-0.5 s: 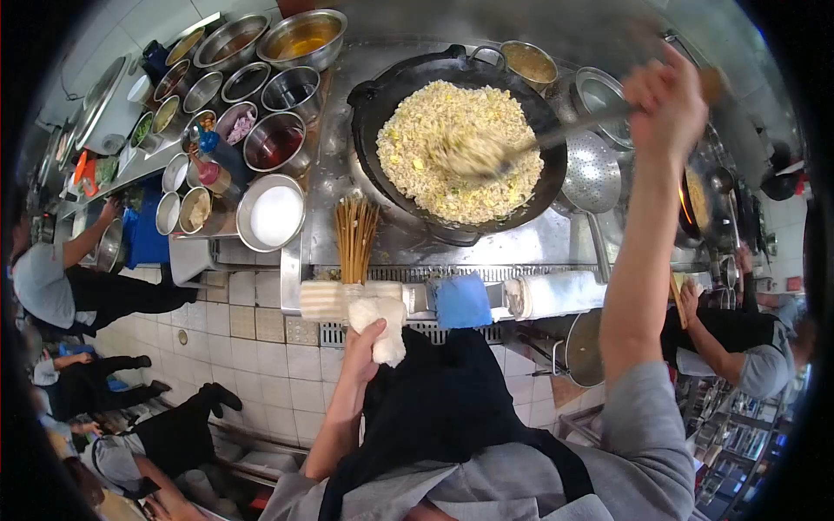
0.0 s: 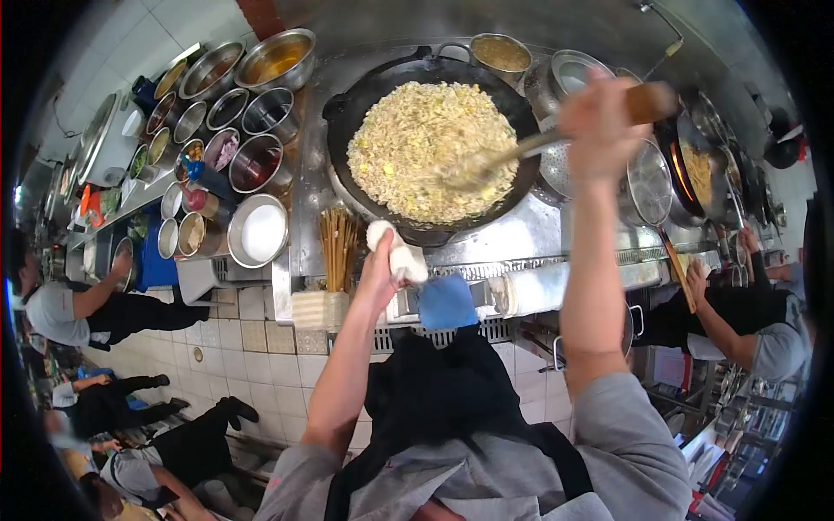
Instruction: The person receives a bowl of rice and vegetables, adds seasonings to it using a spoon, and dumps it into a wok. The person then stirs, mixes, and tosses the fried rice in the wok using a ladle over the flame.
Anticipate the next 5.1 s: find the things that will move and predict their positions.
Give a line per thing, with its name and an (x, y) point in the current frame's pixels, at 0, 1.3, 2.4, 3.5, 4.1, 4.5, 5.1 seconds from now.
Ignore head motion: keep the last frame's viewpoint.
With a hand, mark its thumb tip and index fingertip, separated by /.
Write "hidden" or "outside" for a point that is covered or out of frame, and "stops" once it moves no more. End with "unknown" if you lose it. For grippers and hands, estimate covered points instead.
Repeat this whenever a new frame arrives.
large black wok with fried rice: (431, 147) (445, 186) (427, 145) stops
long steel ladle with wooden grip: (537, 142) (562, 122) (562, 67) (473, 144) (483, 208) (491, 181) (474, 185)
off-white folded cloth: (397, 254) (414, 319) (403, 237) (450, 297) stops
left hand: (388, 231)/(405, 239) (426, 320)/(420, 305) (404, 230)/(407, 228) (492, 342)/(489, 313) (499, 338)/(496, 317) (500, 317)/(499, 303) (498, 317)/(498, 306)
right hand: (593, 64)/(594, 97) (658, 28)/(657, 53) unknown

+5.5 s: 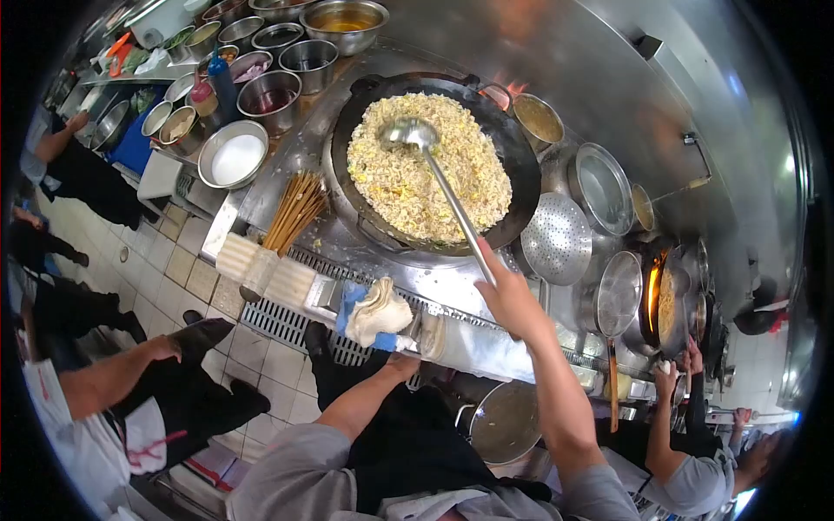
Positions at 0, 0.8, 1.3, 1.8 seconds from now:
long steel ladle with wooden grip: (457, 211) (497, 215) (509, 224) (502, 254)
right hand: (485, 290)/(485, 246) (534, 301)/(534, 258) (532, 323)/(541, 282) (522, 339)/(529, 299)

